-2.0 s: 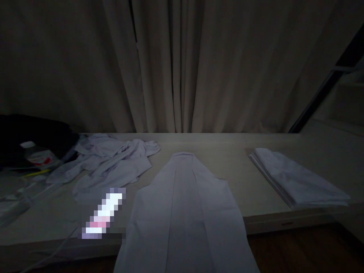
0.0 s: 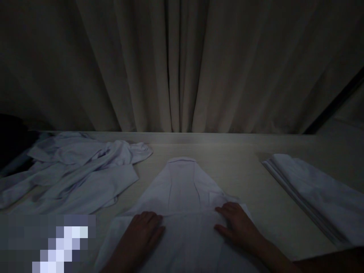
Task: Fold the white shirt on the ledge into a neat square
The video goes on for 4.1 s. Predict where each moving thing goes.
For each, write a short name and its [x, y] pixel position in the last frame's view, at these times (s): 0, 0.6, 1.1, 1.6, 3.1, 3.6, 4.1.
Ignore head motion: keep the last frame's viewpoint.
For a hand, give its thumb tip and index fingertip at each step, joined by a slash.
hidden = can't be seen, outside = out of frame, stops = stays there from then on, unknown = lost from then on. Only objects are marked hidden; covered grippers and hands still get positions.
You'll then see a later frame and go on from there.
white collared shirt: [184, 227] [184, 229] [187, 238] [189, 238] [183, 249] [184, 252] [184, 255]
left hand: [163, 229]/[163, 223] [173, 216]/[173, 218] [196, 212]/[195, 212] [178, 213]/[177, 215] unknown
right hand: [216, 228]/[214, 212] [203, 207]/[200, 207] [208, 207]/[203, 198] [231, 208]/[231, 199] outside/[253, 268] outside [251, 245]/[246, 226]

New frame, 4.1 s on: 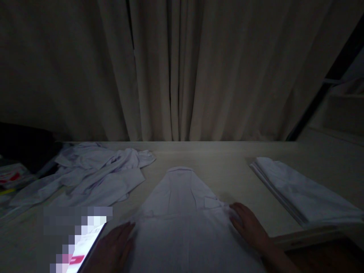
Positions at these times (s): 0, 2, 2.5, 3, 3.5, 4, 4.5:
white collared shirt: [183, 231] [181, 226] [179, 194] [181, 190] [181, 190] [185, 193] [191, 209]
right hand: [234, 223]/[231, 211] [249, 229]/[241, 224] [227, 172]/[226, 176] [223, 176]/[223, 178] [222, 199]/[216, 189] [232, 200]/[223, 196] [230, 186]/[221, 178]

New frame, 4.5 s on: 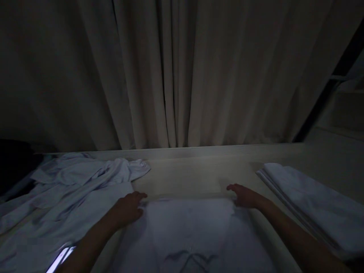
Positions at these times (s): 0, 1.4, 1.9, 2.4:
white collared shirt: [191, 237] [187, 236] [175, 234] [162, 232]
right hand: [238, 202]/[227, 192] outside/[226, 270] unknown

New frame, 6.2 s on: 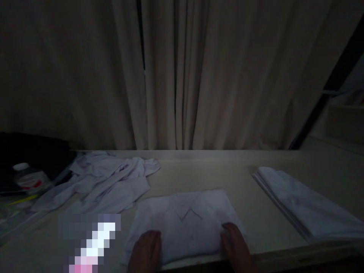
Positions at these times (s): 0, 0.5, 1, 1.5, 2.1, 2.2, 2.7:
white collared shirt: [185, 226] [188, 213] [187, 227] [187, 245] [187, 241] [189, 240] [186, 200]
left hand: [160, 228]/[162, 226] [175, 205]/[174, 203] unknown
right hand: [224, 237]/[223, 227] [206, 204]/[205, 200] unknown

